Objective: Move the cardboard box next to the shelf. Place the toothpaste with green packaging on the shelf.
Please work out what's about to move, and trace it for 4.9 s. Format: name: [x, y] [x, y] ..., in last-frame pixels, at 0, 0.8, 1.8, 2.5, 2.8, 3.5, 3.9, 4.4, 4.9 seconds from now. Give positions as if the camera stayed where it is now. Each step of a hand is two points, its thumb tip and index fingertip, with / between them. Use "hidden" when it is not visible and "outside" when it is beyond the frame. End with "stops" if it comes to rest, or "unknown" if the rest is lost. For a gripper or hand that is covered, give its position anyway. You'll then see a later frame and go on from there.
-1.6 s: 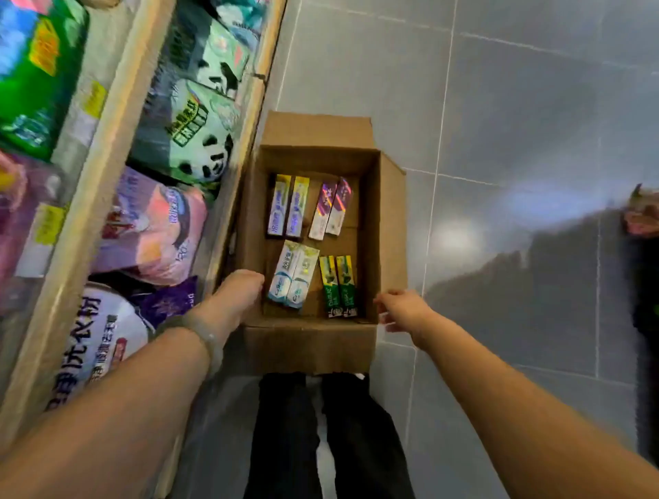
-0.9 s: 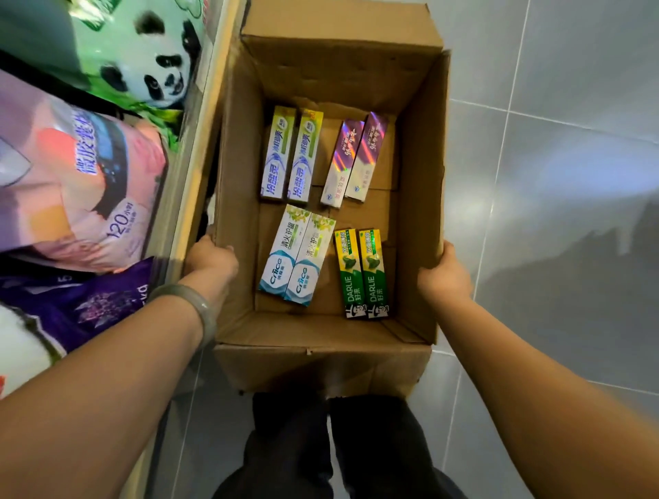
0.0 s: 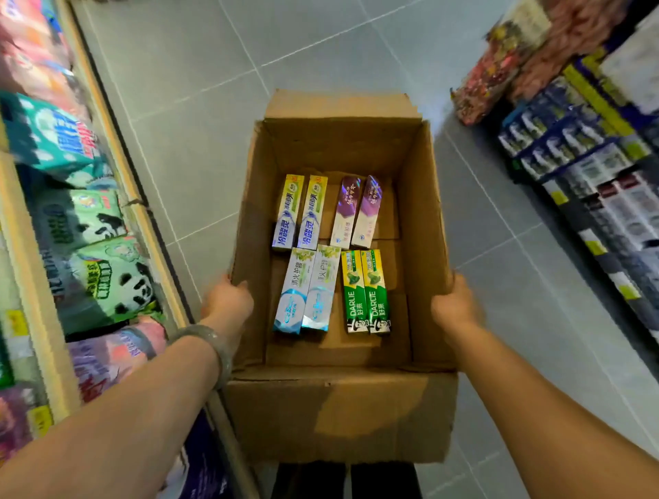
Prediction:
open cardboard box: [342, 273] outside outside outside outside outside stops
green Darlie toothpaste box: [355, 291] [355, 291] [355, 291] [355, 291] [355, 291] [355, 291] outside outside outside
green Darlie toothpaste box: [377, 291] [377, 291] [377, 291] [377, 291] [377, 291] [377, 291] outside outside outside
left hand: [241, 279]/[234, 280] [648, 457]/[622, 436] outside outside outside outside outside outside outside
right hand: [442, 300]/[447, 272] outside outside outside outside outside outside outside outside

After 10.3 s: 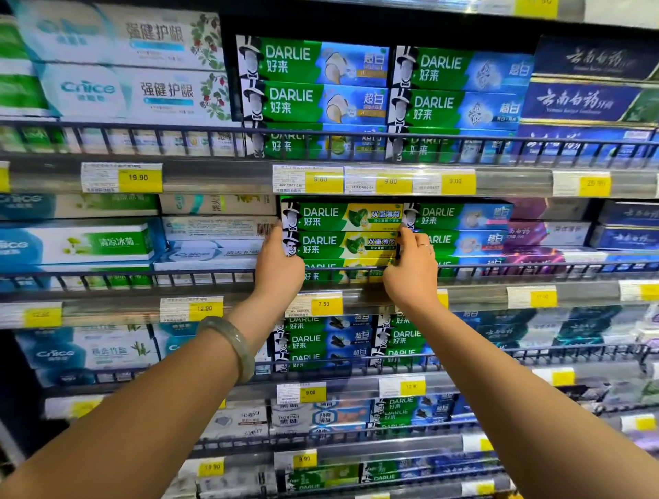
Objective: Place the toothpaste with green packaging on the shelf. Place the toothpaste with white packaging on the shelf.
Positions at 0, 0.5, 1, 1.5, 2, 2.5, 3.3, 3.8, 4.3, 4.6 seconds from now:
left hand: [291, 267]/[284, 224] [298, 263]/[285, 221] [367, 291]/[380, 270] [561, 442]/[575, 446] outside outside outside outside outside outside
right hand: [397, 268]/[403, 225] [394, 270]/[403, 227] [453, 305]/[448, 286] outside outside outside outside outside outside outside

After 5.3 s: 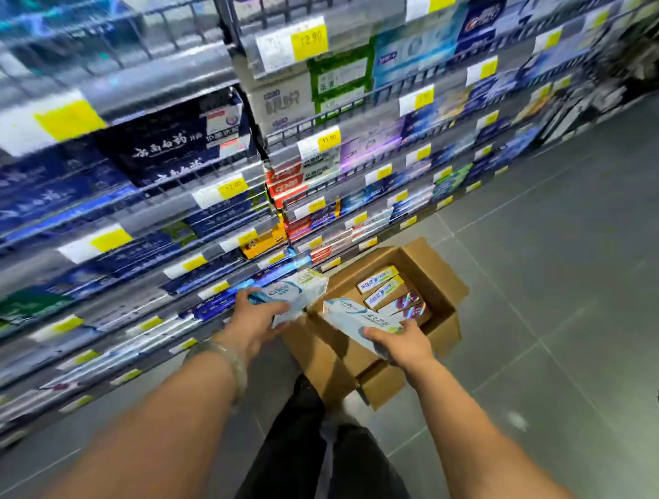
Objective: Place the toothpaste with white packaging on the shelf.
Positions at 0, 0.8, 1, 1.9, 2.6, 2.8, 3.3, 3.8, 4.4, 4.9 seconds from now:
white Cnice toothpaste box: [288, 295] outside outside hidden hidden hidden hidden hidden hidden hidden
white Cnice toothpaste box: [360, 324] outside outside hidden hidden hidden hidden hidden hidden hidden
left hand: [288, 309]/[264, 293] outside outside unknown
right hand: [357, 324]/[389, 325] outside outside unknown

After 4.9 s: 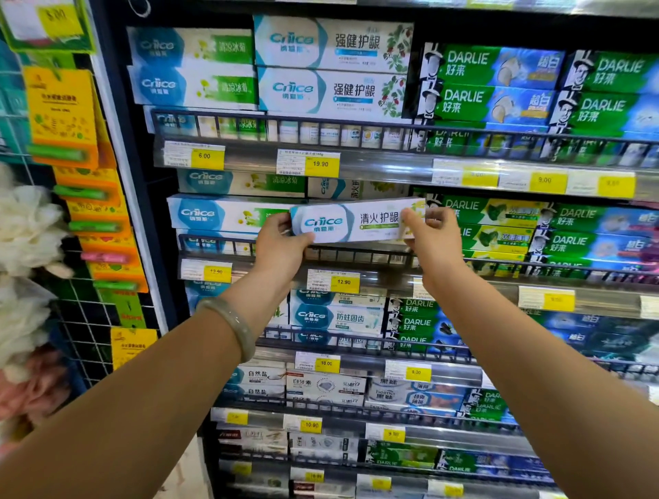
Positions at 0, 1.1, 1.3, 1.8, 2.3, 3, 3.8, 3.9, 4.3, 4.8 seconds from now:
white Cnice toothpaste box: [357, 221] [360, 197] [360, 196] [364, 195] [363, 195] [362, 195] hidden hidden hidden hidden
left hand: [310, 234]/[293, 216] [308, 224]/[301, 184] [307, 229]/[299, 192] [311, 227]/[308, 188] [310, 229]/[304, 186] [305, 234]/[300, 188] outside outside outside outside
right hand: [403, 212]/[417, 214] [412, 234]/[420, 198] [407, 240]/[419, 208] [405, 242]/[408, 215] [401, 246]/[409, 220] [407, 247]/[412, 222] outside outside outside outside

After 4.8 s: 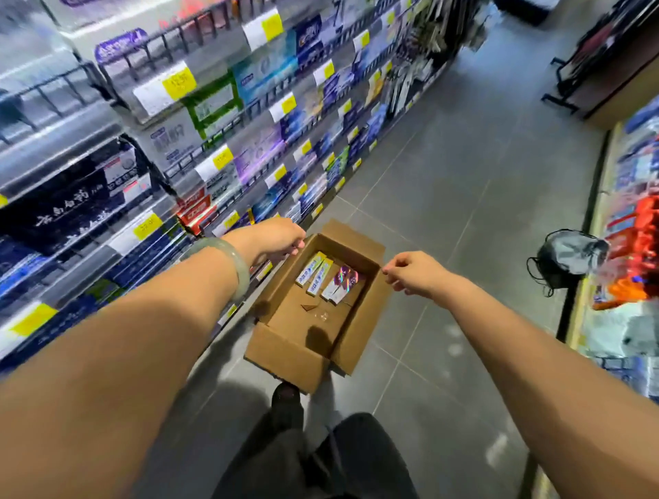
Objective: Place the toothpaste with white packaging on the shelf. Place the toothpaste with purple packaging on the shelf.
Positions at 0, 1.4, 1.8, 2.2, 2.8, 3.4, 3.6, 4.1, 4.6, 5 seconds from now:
pair of purple toothpaste boxes: [340, 284] [340, 284] [339, 285] [336, 284] [355, 259] [379, 212] [391, 180] [411, 166] [460, 231] [389, 261]
left hand: [304, 232]/[308, 237] [331, 296]/[329, 297] [338, 295]/[333, 298] [326, 289]/[327, 287] [346, 260]/[344, 269] [390, 218]/[365, 219] [403, 188]/[381, 189] [442, 170]/[409, 171] [525, 273]/[451, 294] [457, 432]/outside
right hand: [389, 265]/[388, 272] [348, 290]/[337, 279] [342, 296]/[322, 286] [335, 291]/[327, 270] [345, 251]/[349, 255] [369, 198]/[367, 211] [381, 160]/[376, 179] [431, 91]/[401, 139] [465, 122]/[449, 176] [428, 71]/[351, 164]

